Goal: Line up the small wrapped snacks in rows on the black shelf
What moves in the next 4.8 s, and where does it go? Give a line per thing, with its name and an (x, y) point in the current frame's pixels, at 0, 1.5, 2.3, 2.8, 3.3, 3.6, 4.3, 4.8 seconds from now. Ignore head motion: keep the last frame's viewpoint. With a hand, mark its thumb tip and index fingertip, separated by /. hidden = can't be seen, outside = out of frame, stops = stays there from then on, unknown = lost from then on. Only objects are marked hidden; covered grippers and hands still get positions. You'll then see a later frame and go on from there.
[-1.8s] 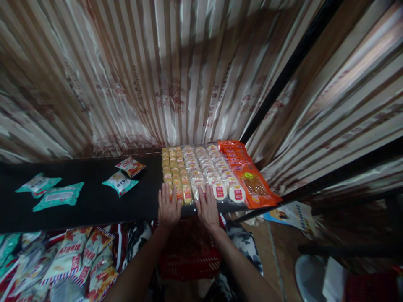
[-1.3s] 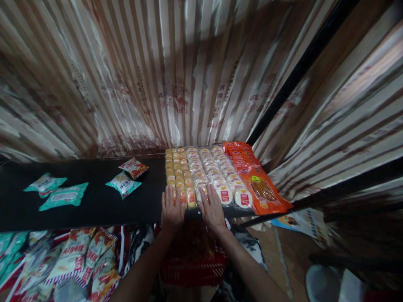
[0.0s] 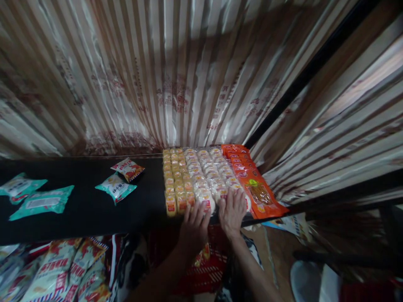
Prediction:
left hand: (205, 224)/(208, 210) (207, 216)/(205, 199) (167, 159)/(165, 153) (170, 158)/(169, 154) (167, 157)/(167, 152) (168, 165)/(168, 158) (176, 186)/(173, 174) (176, 186)/(174, 175)
right hand: (223, 200)/(231, 189) (213, 191)/(218, 178) (170, 162)/(169, 154) (170, 162)/(169, 154) (170, 161)/(169, 153) (176, 166)/(174, 157) (176, 179)/(174, 170) (176, 178)/(174, 170)

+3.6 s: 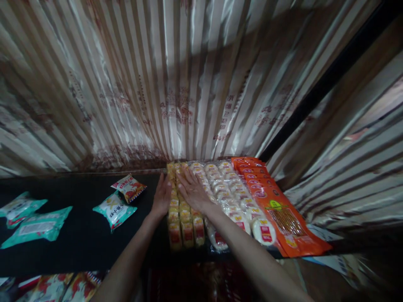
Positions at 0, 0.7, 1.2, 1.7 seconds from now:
left hand: (170, 184)/(171, 175) (180, 210)/(177, 195) (180, 210)/(178, 196) (174, 222)/(176, 207)
right hand: (180, 185)/(177, 174) (180, 200)/(177, 190) (180, 200)/(178, 189) (184, 216)/(180, 198)

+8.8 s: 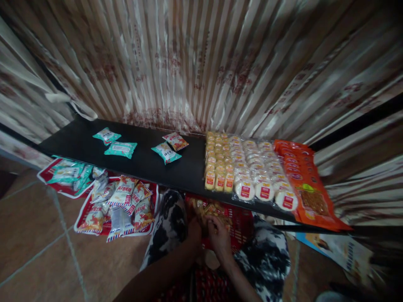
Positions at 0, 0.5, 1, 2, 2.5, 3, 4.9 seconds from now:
small yellow wrapped snack with red label: hidden hidden (205, 194) (198, 179) (192, 173) (194, 161) (200, 136)
right hand: (210, 221)/(204, 219) (211, 214)/(206, 213) (213, 205)/(210, 201) (199, 190)/(197, 187) (195, 184)/(194, 177) (193, 171)/(196, 161) (197, 144)/(201, 139)

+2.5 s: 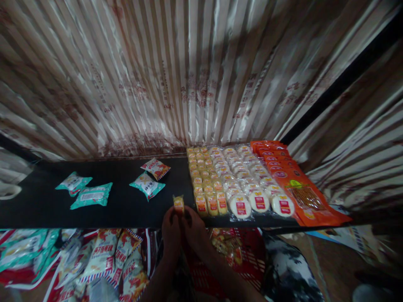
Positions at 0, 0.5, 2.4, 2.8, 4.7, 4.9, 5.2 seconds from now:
small yellow wrapped snack with red label: (179, 204) (178, 188) (179, 156) (182, 154) stops
left hand: (175, 215)/(175, 208) (173, 193)/(175, 189) (178, 158)/(180, 158) (180, 156)/(183, 156) (178, 170)/(181, 170) (178, 175)/(180, 177) unknown
right hand: (184, 217)/(182, 207) (179, 200)/(180, 187) (178, 166)/(181, 158) (181, 163)/(179, 159) (177, 169)/(174, 164) (174, 174)/(171, 169) (174, 183)/(171, 180)

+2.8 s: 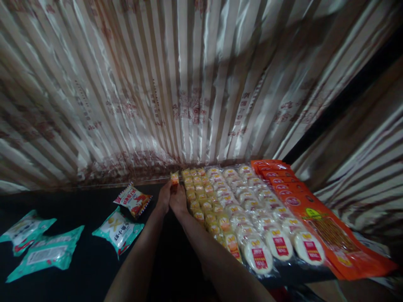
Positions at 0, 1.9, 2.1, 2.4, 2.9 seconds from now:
left hand: (173, 182)/(176, 182) (171, 201)/(175, 200) (172, 208)/(173, 211) unknown
right hand: (174, 191)/(171, 185) (170, 200)/(166, 192) (166, 207)/(162, 200) (167, 221)/(162, 217) (179, 268)/(168, 259)

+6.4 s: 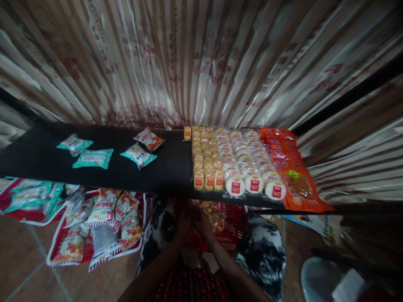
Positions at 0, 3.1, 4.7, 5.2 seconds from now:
left hand: (193, 213)/(191, 203) (190, 221)/(191, 214) (188, 216)/(192, 222) (189, 217)/(190, 227)
right hand: (192, 213)/(190, 209) (201, 219)/(195, 214) unknown

